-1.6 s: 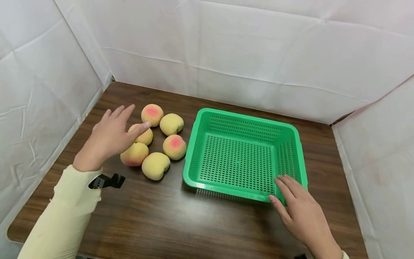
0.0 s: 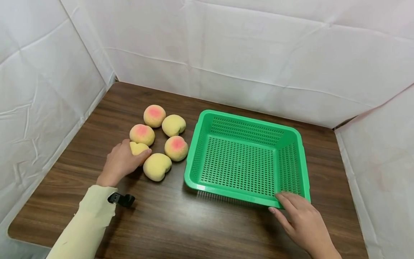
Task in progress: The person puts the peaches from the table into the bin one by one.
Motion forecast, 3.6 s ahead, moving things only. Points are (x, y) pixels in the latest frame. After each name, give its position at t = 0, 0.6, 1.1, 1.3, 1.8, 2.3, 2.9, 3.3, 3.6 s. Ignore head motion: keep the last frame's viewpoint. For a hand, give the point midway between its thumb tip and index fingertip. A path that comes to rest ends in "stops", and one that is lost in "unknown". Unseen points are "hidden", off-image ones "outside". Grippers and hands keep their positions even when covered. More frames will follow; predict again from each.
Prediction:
yellow-pink peach: (138, 153) (137, 153) (135, 151) (134, 149) (134, 145) (151, 138) (178, 128) (199, 124) (213, 120)
left hand: (145, 147) (144, 149) (141, 145) (140, 143) (142, 143) (158, 136) (183, 127) (203, 123) (216, 118)

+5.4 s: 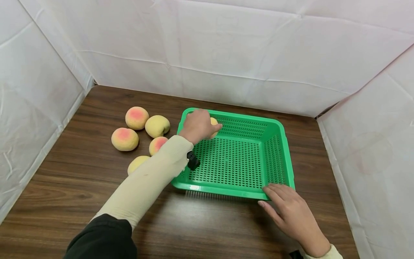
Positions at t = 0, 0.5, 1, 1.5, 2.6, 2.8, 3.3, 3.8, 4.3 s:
yellow-pink peach: (208, 128) (206, 133) (207, 136) (207, 137) (207, 138) (207, 138) stops
left hand: (216, 129) (215, 133) (215, 136) (215, 138) (214, 129) (214, 128) (218, 126) (221, 119) (208, 115)

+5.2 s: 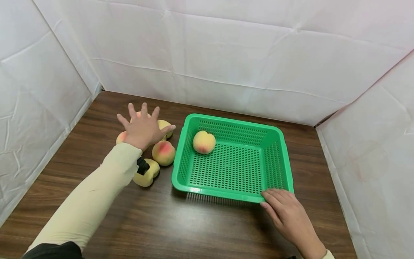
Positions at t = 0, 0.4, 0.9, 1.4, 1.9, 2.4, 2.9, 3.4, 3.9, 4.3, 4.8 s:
yellow-pink peach: (126, 141) (126, 141) (126, 141) (131, 142) (131, 141) (130, 138) (132, 135) (139, 132) (146, 128) (153, 127) (164, 126)
left hand: (169, 117) (151, 120) (141, 129) (141, 137) (139, 137) (138, 134) (139, 133) (146, 130) (153, 127) (159, 126) (169, 125)

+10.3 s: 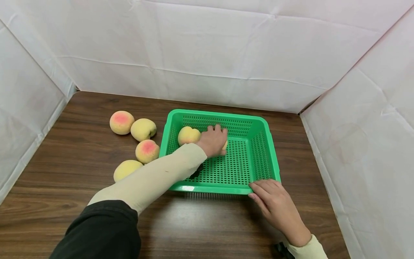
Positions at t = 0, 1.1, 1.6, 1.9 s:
left hand: (227, 141) (232, 141) (224, 130) (211, 119)

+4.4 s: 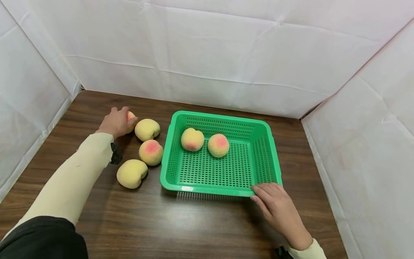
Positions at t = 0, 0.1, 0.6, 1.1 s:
yellow-pink peach: (125, 121) (125, 120) (123, 116) (122, 112)
left hand: (137, 114) (136, 113) (135, 109) (134, 106)

